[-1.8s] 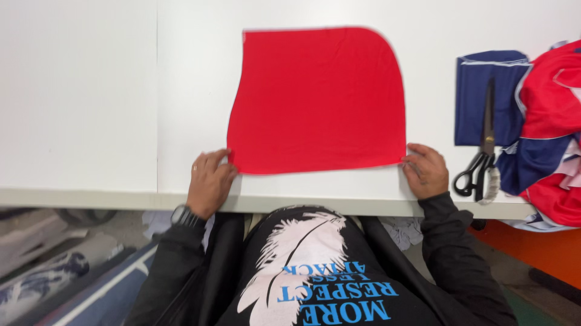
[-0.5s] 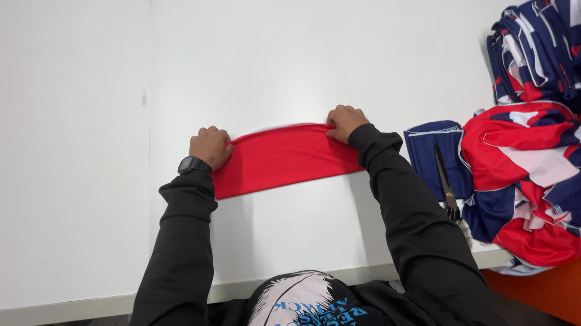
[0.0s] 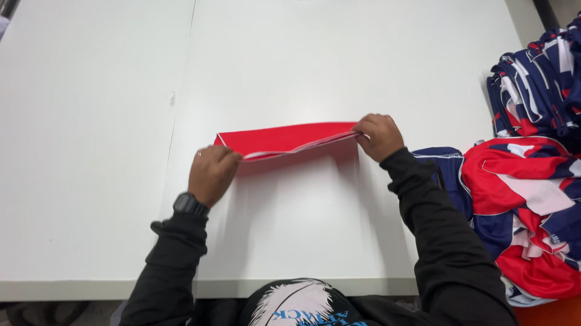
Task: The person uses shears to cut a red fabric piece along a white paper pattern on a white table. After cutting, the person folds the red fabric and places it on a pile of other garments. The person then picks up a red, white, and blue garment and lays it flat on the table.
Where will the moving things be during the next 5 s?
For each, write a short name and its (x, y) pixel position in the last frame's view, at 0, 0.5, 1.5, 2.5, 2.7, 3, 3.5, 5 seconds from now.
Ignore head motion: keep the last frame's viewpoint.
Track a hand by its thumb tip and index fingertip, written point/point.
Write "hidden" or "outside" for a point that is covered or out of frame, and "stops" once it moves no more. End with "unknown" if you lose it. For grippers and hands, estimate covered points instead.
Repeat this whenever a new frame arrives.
red fabric piece: (287, 140) (300, 156) (311, 157) (303, 203) (329, 237) (405, 173) (400, 192) (400, 192)
black-handled shears: (450, 218) (450, 218) (450, 218) (450, 218) (450, 218) (450, 218) (450, 218) (387, 276)
left hand: (239, 160)/(238, 158) (228, 159)/(217, 149) (316, 116)/(312, 119) (316, 221)/(316, 177) (335, 247)/(341, 230) (341, 149)/(346, 130) (234, 225)/(232, 212) (246, 269)/(246, 259)
right hand: (357, 136)/(357, 132) (297, 202)/(297, 183) (347, 157)/(344, 155) (349, 219)/(350, 212) (380, 239)/(377, 229) (483, 202)/(483, 197) (409, 263)/(417, 265) (366, 273)/(375, 273)

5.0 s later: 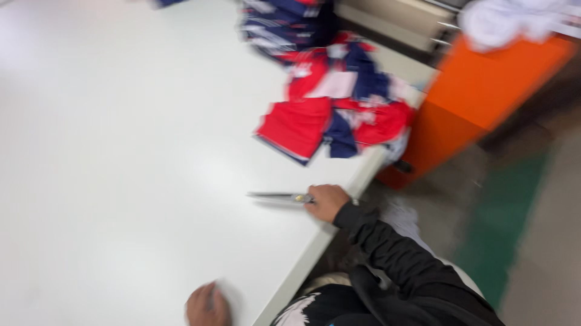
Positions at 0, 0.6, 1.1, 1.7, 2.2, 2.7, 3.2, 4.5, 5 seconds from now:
black-handled shears: (298, 197) hidden hidden hidden hidden hidden (232, 186) stops
long red, white and blue printed fabric: hidden outside outside outside outside (168, 248) (179, 272) (170, 246) (145, 278)
left hand: (216, 287)/(211, 280) (198, 319)/(191, 316) outside outside outside (9, 299)/(2, 312) (93, 315)/(85, 318) outside outside
right hand: (309, 205)/(316, 199) (226, 148)/(229, 134) unknown

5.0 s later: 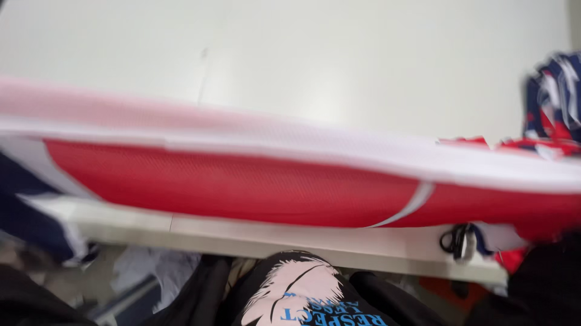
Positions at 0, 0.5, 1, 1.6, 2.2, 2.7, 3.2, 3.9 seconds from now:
long red, white and blue printed fabric: (254, 172) (261, 107) (256, 99) (254, 116) (252, 113) (235, 122) (186, 160) (240, 154)
left hand: (128, 132)/(99, 120) (168, 66)/(130, 36) (215, 151)/(203, 130) (212, 196)/(197, 193) (234, 181)/(218, 158) (238, 153)/(209, 131) (242, 148)/(221, 124) (349, 238)/(349, 217)
right hand: (536, 137)/(542, 127) (443, 94)/(453, 87) (372, 201)/(392, 185) (374, 211)/(382, 200) (390, 206)/(406, 193) (385, 175)/(406, 155) (392, 222)/(413, 201) (427, 263)/(436, 256)

